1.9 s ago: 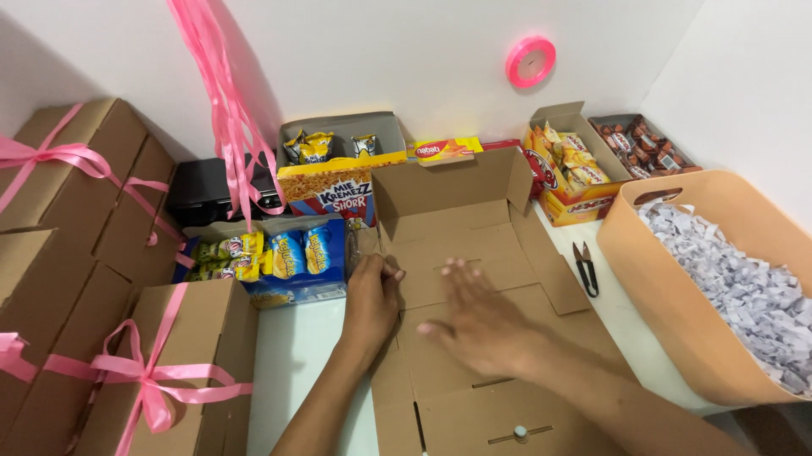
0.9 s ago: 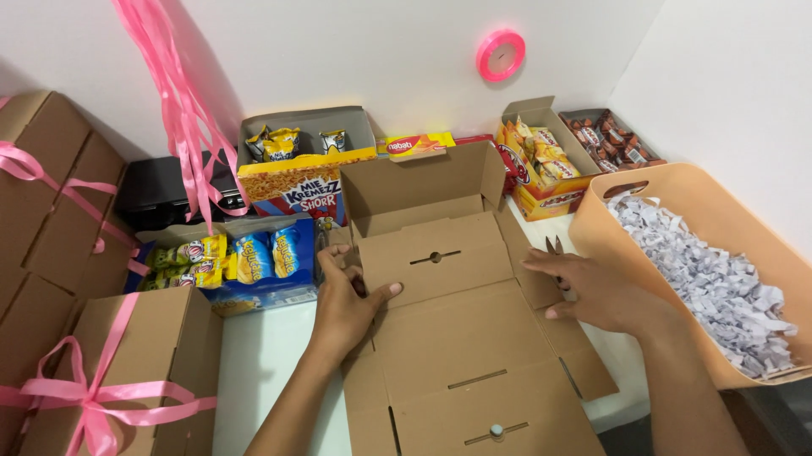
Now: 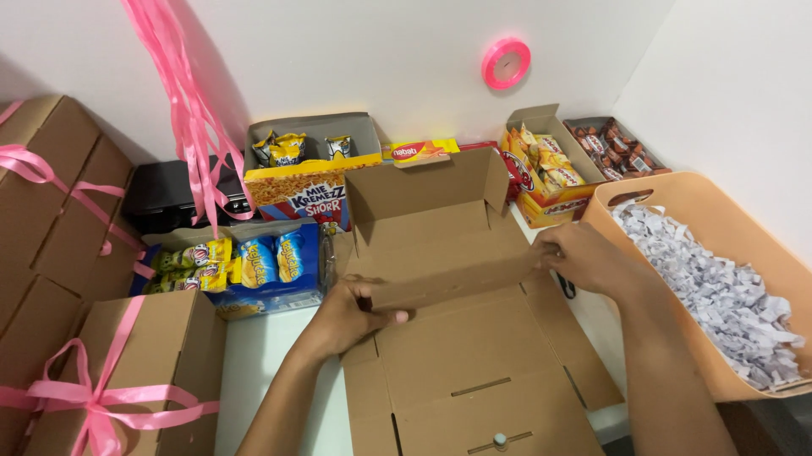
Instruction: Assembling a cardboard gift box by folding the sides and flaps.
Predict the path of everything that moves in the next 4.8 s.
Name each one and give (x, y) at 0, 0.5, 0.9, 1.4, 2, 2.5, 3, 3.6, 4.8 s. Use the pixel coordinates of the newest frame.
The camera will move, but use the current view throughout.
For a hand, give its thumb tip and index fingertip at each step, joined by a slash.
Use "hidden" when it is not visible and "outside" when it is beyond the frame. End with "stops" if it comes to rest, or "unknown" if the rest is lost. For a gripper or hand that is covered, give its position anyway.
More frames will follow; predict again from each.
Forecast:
brown cardboard box blank: (438, 250) (440, 246) (438, 246) (433, 255) (438, 263) (442, 271) (441, 260) (440, 265) (439, 275)
left hand: (403, 323)/(390, 318) (408, 319)/(404, 310) (396, 314)/(395, 304) (375, 333)/(405, 314) (370, 336)/(404, 317) (364, 340)/(375, 261) (408, 364)/(379, 239) (388, 365)/(413, 287) (400, 376)/(408, 290)
right hand: (538, 265)/(531, 259) (532, 269)/(513, 222) (515, 266)/(520, 210) (506, 256)/(518, 205) (504, 232)/(513, 213) (516, 242)/(511, 207) (505, 234)/(509, 230) (511, 256)/(509, 221) (495, 279)/(479, 259)

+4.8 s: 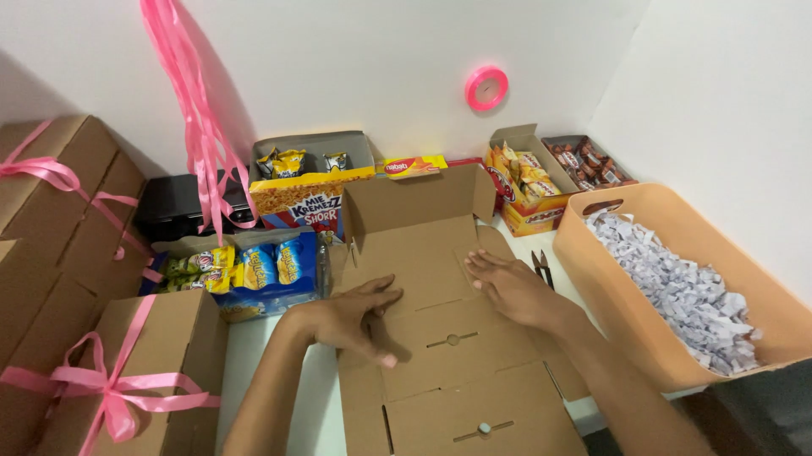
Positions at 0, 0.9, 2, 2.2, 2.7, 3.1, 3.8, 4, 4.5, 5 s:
left hand: (389, 366)/(397, 291) (440, 275)/(457, 264) (443, 275)/(462, 264) (445, 276)/(463, 265) (438, 279)/(460, 267) (441, 276)/(457, 270) (438, 278)/(457, 264) (438, 281)/(459, 263) (439, 276)/(458, 265) (441, 273)/(457, 262)
right hand: (478, 281)/(463, 263) (481, 295)/(469, 277) (490, 302)/(477, 281) (484, 283)/(471, 264) (488, 305)/(470, 280) (475, 283)/(463, 262) (480, 295)/(463, 267) (492, 313)/(472, 286) (482, 300)/(469, 277) (473, 271)/(459, 255)

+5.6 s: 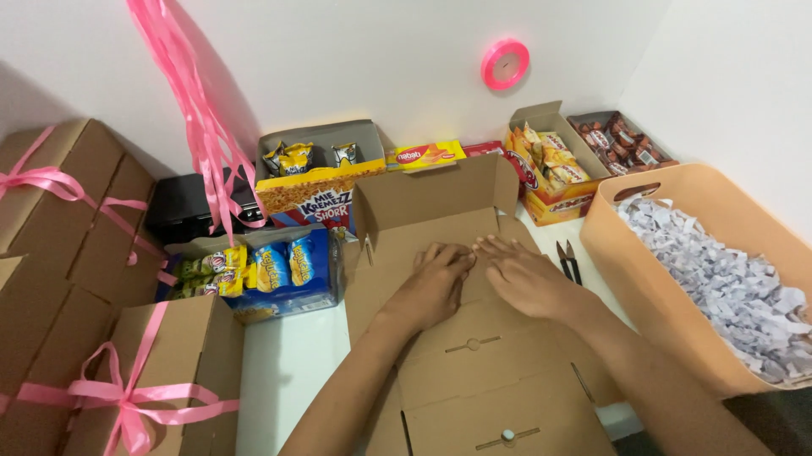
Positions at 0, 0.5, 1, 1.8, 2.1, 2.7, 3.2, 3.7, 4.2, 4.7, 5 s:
brown cardboard box blank: (444, 274) (445, 272) (446, 271) (446, 273) (446, 273) (451, 275) (449, 271) (476, 285) (472, 285) (468, 287) (464, 283)
left hand: (460, 277)/(472, 268) (457, 277)/(471, 266) (459, 277)/(471, 264) (461, 277)/(473, 264) (462, 277)/(474, 266) (455, 281)/(463, 273) (392, 281)/(394, 273) (387, 285)/(373, 263) (395, 287)/(377, 246) (396, 284)/(380, 232) (392, 272)/(387, 232)
right hand: (489, 263)/(477, 251) (514, 309)/(495, 286) (503, 270)/(485, 251) (508, 280)/(490, 260) (516, 301)/(495, 280) (494, 265)/(488, 251) (521, 242)/(516, 225) (517, 275)/(515, 262) (521, 278)/(517, 260) (515, 278)/(519, 263) (519, 263)/(526, 272)

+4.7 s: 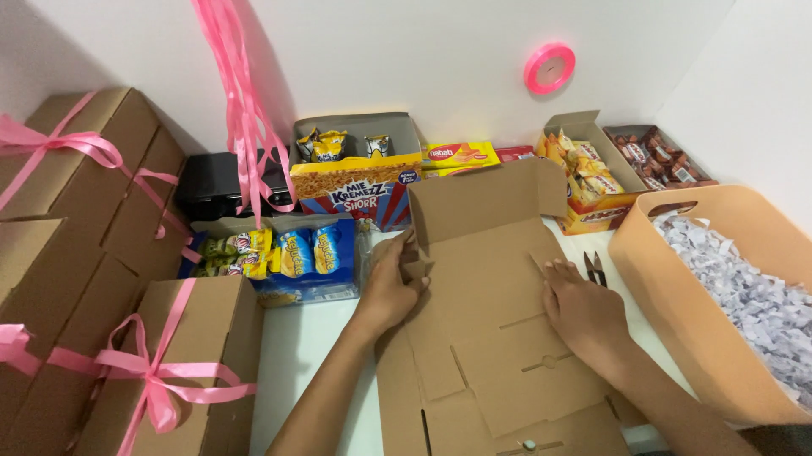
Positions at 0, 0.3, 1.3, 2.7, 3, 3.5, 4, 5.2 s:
brown cardboard box blank: (496, 289) (493, 285) (489, 267) (490, 266) (489, 265) (490, 263) (496, 263) (494, 270)
left hand: (425, 280)/(412, 226) (421, 267)/(419, 227) (450, 351)/(420, 266) (435, 283)/(417, 243) (432, 276)/(411, 241) (438, 257)/(421, 242) (441, 259)/(419, 238) (448, 283)/(440, 267)
right hand: (545, 285)/(547, 270) (550, 270)/(554, 279) (537, 268)/(529, 250) (537, 269)/(526, 252) (534, 269)/(526, 253) (532, 265)/(527, 257) (456, 277)/(465, 267) (458, 288)/(455, 256)

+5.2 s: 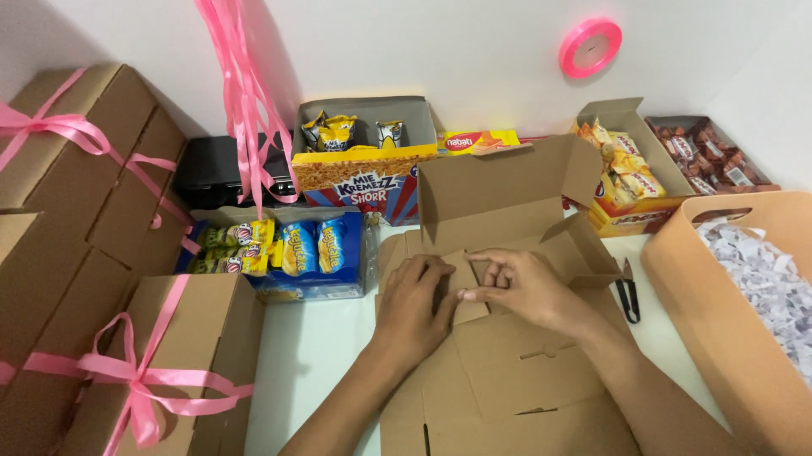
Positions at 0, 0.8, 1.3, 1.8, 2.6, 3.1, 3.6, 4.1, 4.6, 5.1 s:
left hand: (458, 291)/(450, 272) (444, 307)/(436, 267) (442, 321)/(433, 266) (449, 319)/(434, 262) (453, 317)/(438, 274) (474, 338)/(486, 338) (502, 359)/(481, 353) (505, 362)/(491, 338) (502, 361)/(481, 353) (517, 381)/(483, 346)
right hand: (469, 296)/(467, 259) (462, 297)/(454, 266) (459, 289)/(459, 281) (472, 313)/(462, 299) (489, 321)/(467, 310) (477, 284)/(460, 265) (483, 316)/(463, 304) (474, 276)/(458, 257) (481, 300)/(461, 290) (481, 302)/(457, 290)

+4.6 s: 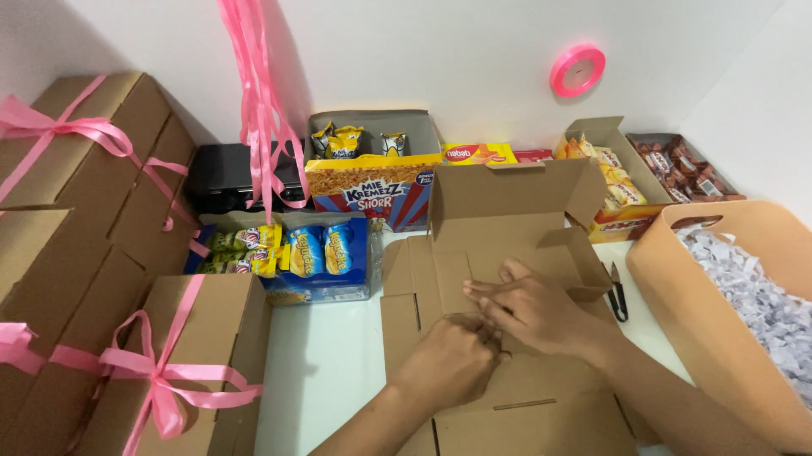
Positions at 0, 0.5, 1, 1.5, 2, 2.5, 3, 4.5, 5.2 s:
left hand: (503, 360)/(483, 353) (518, 378)/(485, 346) (519, 380)/(489, 343) (524, 370)/(486, 346) (506, 354)/(486, 355) (497, 344)/(479, 349) stops
right hand: (484, 301)/(463, 293) (484, 303)/(460, 292) (472, 277)/(453, 265) (461, 280)/(441, 271) (461, 299)/(436, 296) (472, 305)/(442, 296) (483, 282)/(462, 267) (495, 308)/(466, 298) (497, 309)/(466, 303)

